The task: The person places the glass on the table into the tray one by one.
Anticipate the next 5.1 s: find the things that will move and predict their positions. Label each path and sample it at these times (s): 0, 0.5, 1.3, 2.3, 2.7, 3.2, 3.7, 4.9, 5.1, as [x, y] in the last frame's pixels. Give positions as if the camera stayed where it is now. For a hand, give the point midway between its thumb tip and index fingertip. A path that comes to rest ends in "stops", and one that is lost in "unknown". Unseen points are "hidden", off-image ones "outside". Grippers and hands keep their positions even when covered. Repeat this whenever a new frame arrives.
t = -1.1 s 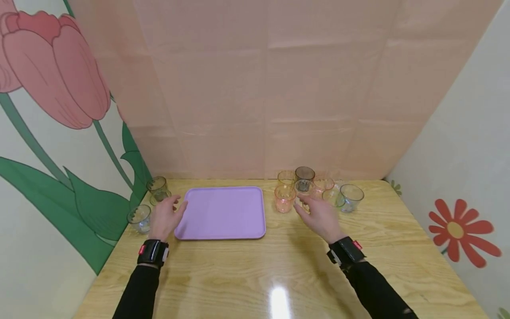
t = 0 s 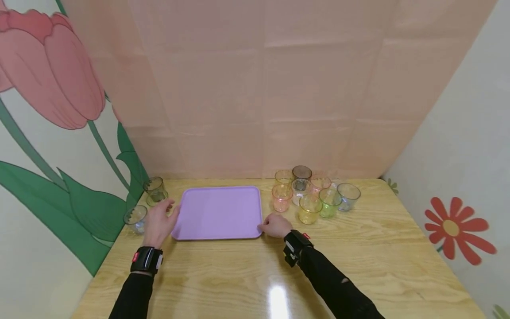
pale blue glass: [137, 220] [137, 220] [137, 220] [140, 215] [139, 214] [138, 210] [139, 205] [167, 192] [171, 192]
left hand: [189, 204] [171, 205] [149, 211] [152, 214] [148, 210] [149, 204] [153, 199] [183, 188] [188, 189]

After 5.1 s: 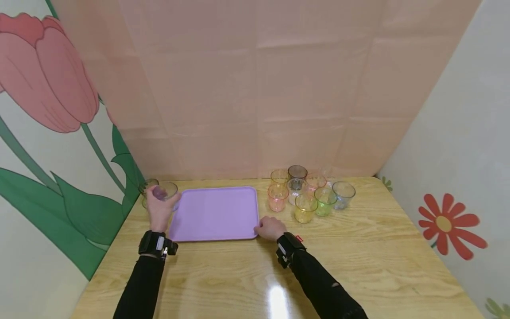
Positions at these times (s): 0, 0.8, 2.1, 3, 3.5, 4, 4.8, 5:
pale blue glass: [167, 194] [184, 192] stops
left hand: [184, 190] [200, 187] [198, 187] [197, 188] [196, 185] [194, 186] [182, 186] [178, 187]

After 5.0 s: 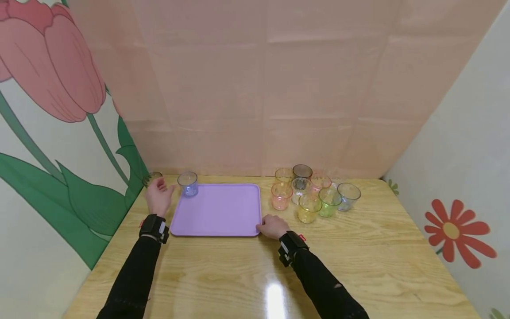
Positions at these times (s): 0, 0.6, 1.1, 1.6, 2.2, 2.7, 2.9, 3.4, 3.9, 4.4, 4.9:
light green glass: [158, 200] [158, 200] [158, 200] [161, 203] [160, 200] [161, 194] [163, 194] [171, 196] [180, 199] [184, 201] [184, 200]
left hand: [181, 182] [167, 186] [167, 189] [172, 191] [171, 190] [174, 186] [177, 186] [187, 188] [196, 192] [199, 196] [199, 197]

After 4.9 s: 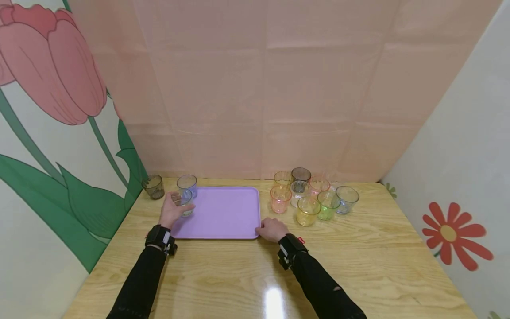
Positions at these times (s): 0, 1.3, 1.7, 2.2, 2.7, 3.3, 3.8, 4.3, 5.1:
left hand: [198, 199] [179, 186] [166, 189] [162, 190] [163, 191] [163, 190] [164, 183] [164, 181] [166, 187]

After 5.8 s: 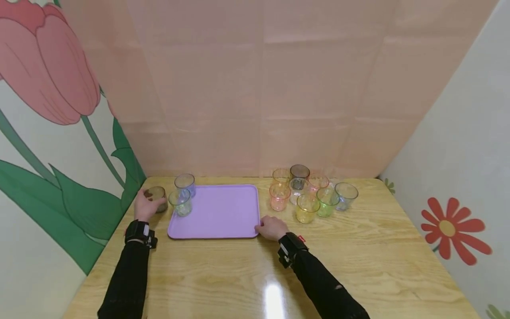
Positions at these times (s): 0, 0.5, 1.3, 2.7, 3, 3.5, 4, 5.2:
dark smoky gray glass: [157, 199] [157, 202] [153, 205] [168, 216] [171, 219] [175, 220] stops
left hand: [169, 194] [170, 198] [167, 198] [185, 209] [189, 214] [191, 218] [193, 219] [178, 221]

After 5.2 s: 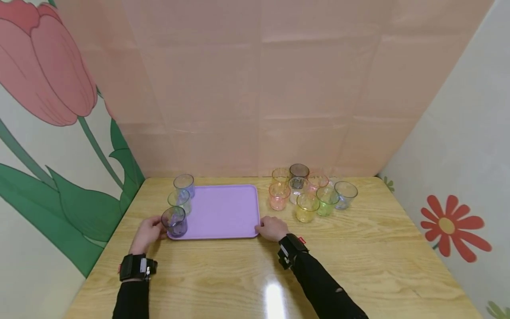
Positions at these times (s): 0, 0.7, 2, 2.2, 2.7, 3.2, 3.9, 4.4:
yellow glass: [307, 207] [307, 207] [307, 207] [307, 207] [305, 206] [302, 209] [296, 203] [272, 206]
right hand: [271, 230] [272, 228] [315, 199] [316, 200] [315, 203] [313, 205] [303, 199] [279, 201]

